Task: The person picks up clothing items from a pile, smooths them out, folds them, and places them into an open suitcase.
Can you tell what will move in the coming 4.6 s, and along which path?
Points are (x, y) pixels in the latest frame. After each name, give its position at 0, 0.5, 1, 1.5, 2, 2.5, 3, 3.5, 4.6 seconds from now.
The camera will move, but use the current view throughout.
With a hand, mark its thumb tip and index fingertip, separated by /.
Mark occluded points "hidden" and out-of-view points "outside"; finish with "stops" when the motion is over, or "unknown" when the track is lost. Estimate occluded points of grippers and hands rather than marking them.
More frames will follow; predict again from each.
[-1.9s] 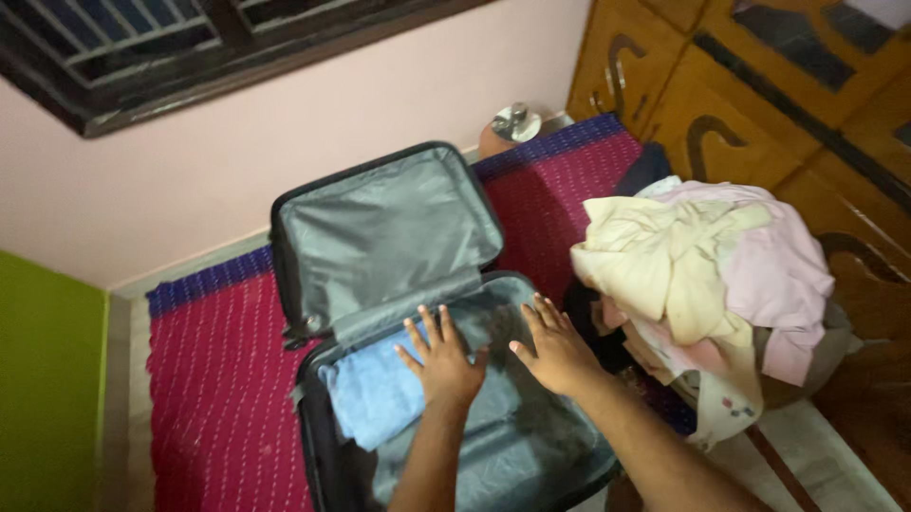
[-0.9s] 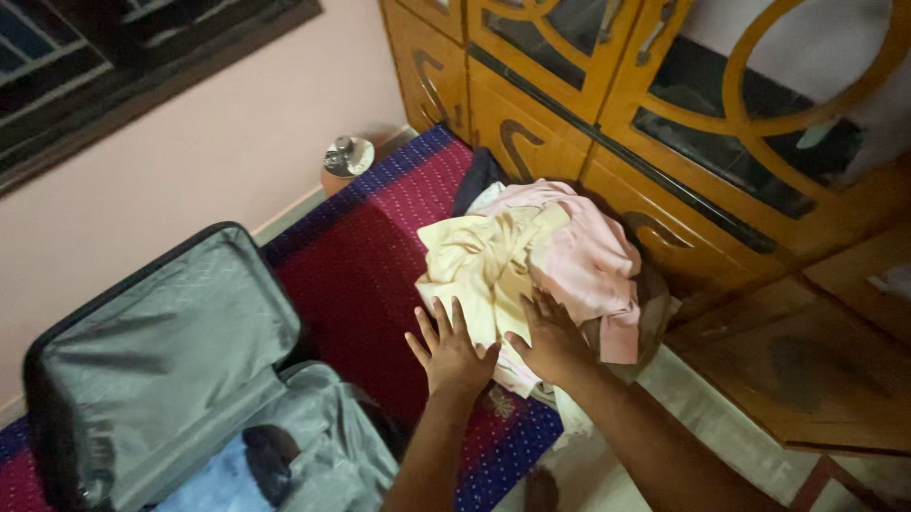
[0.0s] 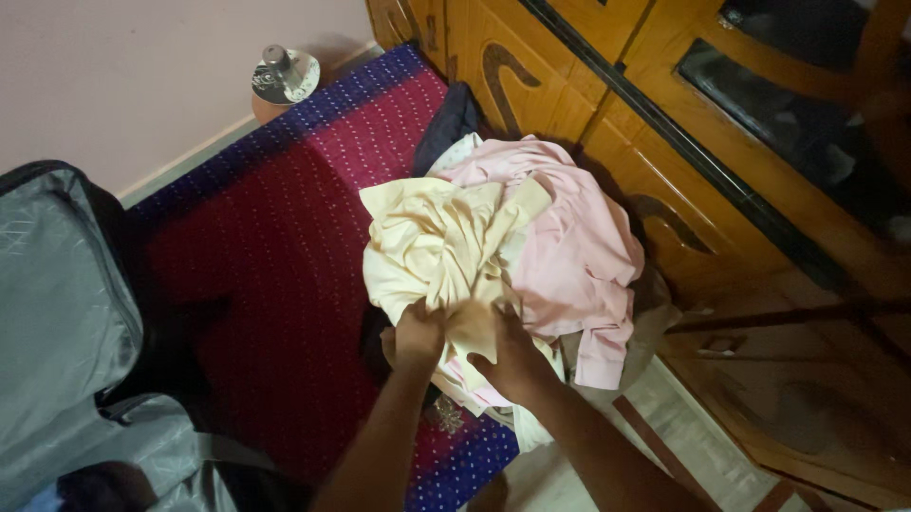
cream shirt: (441, 256) (445, 295) (165, 494) outside outside outside outside outside outside
left hand: (439, 312)/(433, 309) (391, 339)/(420, 320) outside unknown
right hand: (470, 358)/(497, 303) (460, 316)/(468, 286) (290, 471)/(310, 368) outside outside outside outside outside outside

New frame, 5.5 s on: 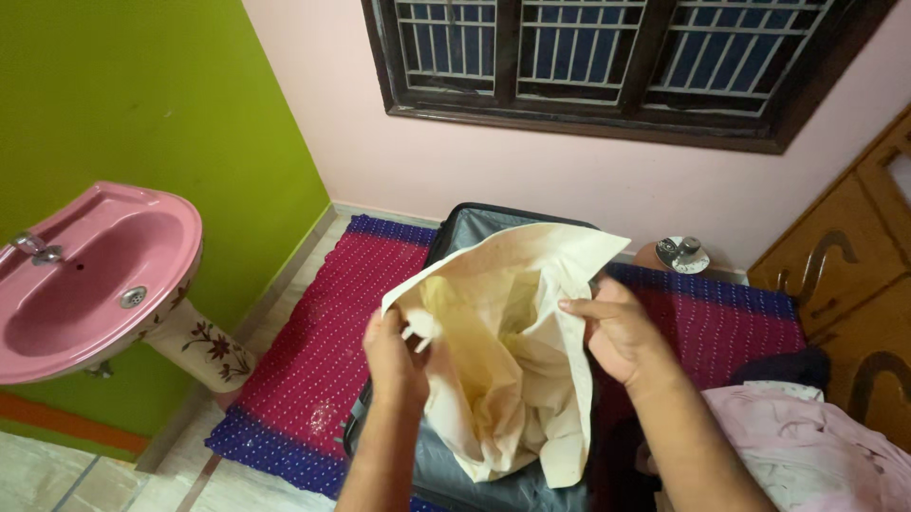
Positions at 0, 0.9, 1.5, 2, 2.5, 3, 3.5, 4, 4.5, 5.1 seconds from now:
cream shirt: (498, 348) (464, 398) (473, 400) (472, 402) (477, 402) (465, 378) (469, 371) (476, 409) (483, 397) (479, 400)
left hand: (393, 308)/(403, 306) (445, 331)/(446, 354) (467, 358)/(449, 324) (478, 359)/(481, 363) (479, 357)/(484, 361) (459, 398)/(470, 370) (472, 402)/(485, 383) (481, 358)/(484, 361) (484, 322)/(483, 331) (476, 344)/(483, 342)
right hand: (564, 301)/(558, 265) (469, 365)/(475, 343) (495, 349)/(486, 344) (487, 360)/(477, 337) (500, 357)/(502, 355) (472, 387)/(477, 373) (474, 404)/(483, 388) (494, 364)/(492, 364) (506, 324)/(504, 321) (484, 340)/(485, 335)

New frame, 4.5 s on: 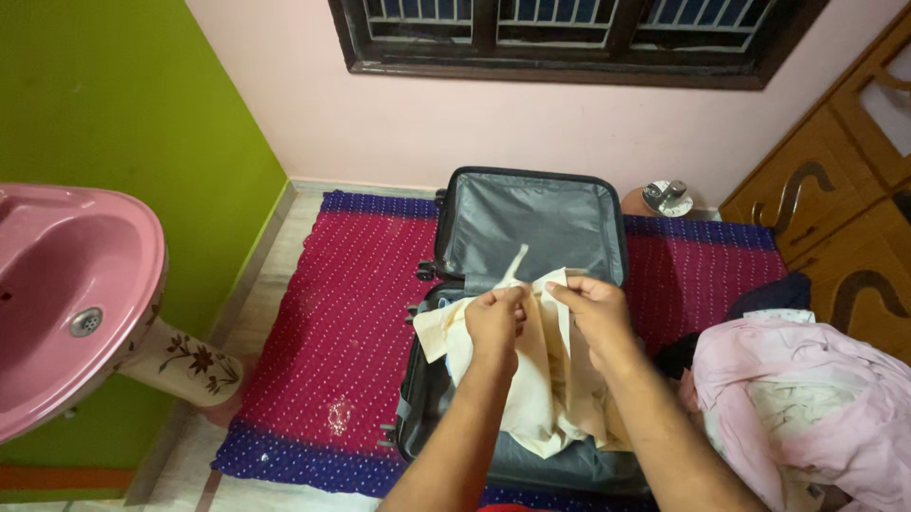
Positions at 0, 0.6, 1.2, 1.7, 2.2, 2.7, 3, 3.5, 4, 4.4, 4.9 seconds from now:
left hand: (520, 288)/(520, 297) (515, 313)/(520, 309) (513, 307)/(518, 307) (529, 313)/(538, 318) (519, 309)/(529, 318) (523, 312)/(529, 311) (526, 311)/(527, 306) (528, 320)/(529, 315) stops
right hand: (551, 288)/(546, 284) (529, 307)/(527, 302) (536, 312)/(524, 307) (534, 321)/(537, 308) (527, 323)/(533, 314) (531, 318)/(534, 309) (531, 320)/(537, 314) (537, 321)/(540, 320) (530, 321)/(537, 319) (529, 319)/(532, 316) (541, 317)/(533, 318)

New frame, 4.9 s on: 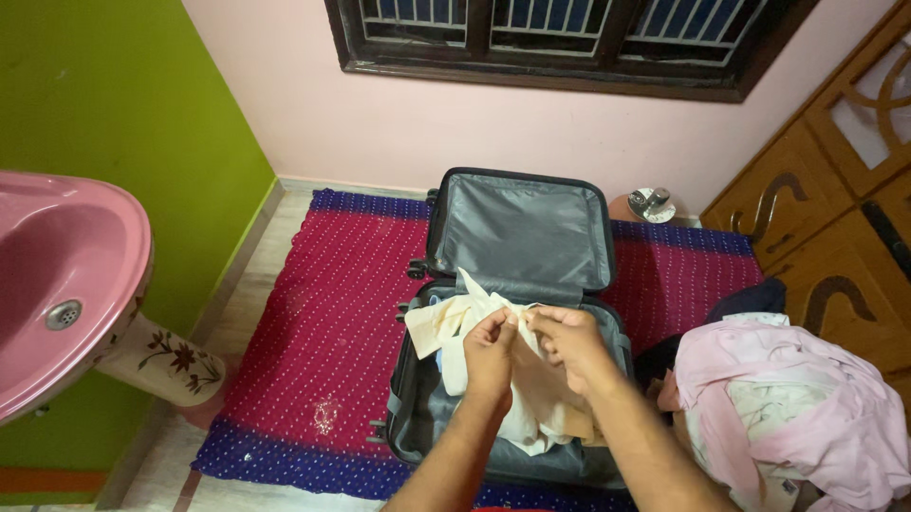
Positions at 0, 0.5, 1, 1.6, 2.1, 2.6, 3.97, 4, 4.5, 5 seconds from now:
left hand: (513, 318)/(515, 313) (535, 330)/(528, 328) (506, 322)/(498, 317) (530, 330)/(521, 334) (507, 324)/(520, 333) (531, 339)/(529, 330) (526, 330)/(532, 334) (527, 330)/(533, 334) (522, 333)/(528, 334) (524, 330)/(531, 341)
right hand: (531, 318)/(523, 319) (532, 312)/(526, 311) (518, 348)/(526, 329) (534, 332)/(523, 328) (529, 337)/(528, 332) (532, 341)/(529, 333) (543, 328)/(530, 329) (543, 328)/(530, 329) (537, 333)/(530, 327) (538, 338)/(543, 327)

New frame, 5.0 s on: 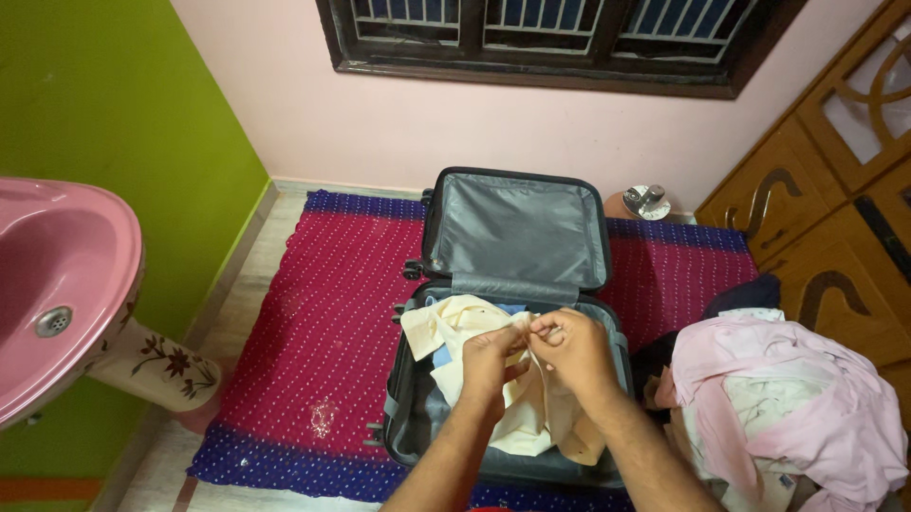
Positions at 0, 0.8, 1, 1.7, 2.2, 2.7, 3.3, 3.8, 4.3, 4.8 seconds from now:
cream shirt: (527, 384) (520, 386) (520, 386) (539, 364) (539, 373) (518, 380) stops
left hand: (517, 328)/(525, 340) (510, 332)/(489, 316) (511, 329)/(487, 318) (532, 360)/(513, 332) (548, 336)/(540, 333) (495, 316)/(511, 329) (531, 344)/(521, 298) (528, 346)/(507, 306) (523, 340)/(521, 324) (519, 340)/(505, 324)
right hand: (531, 336)/(536, 326) (521, 336)/(521, 326) (518, 338)/(521, 328) (569, 292)/(560, 288) (535, 299)/(529, 297) (520, 331)/(522, 317) (523, 336)/(523, 328) (530, 332)/(532, 333) (532, 339)/(537, 334) (534, 340)/(532, 336)

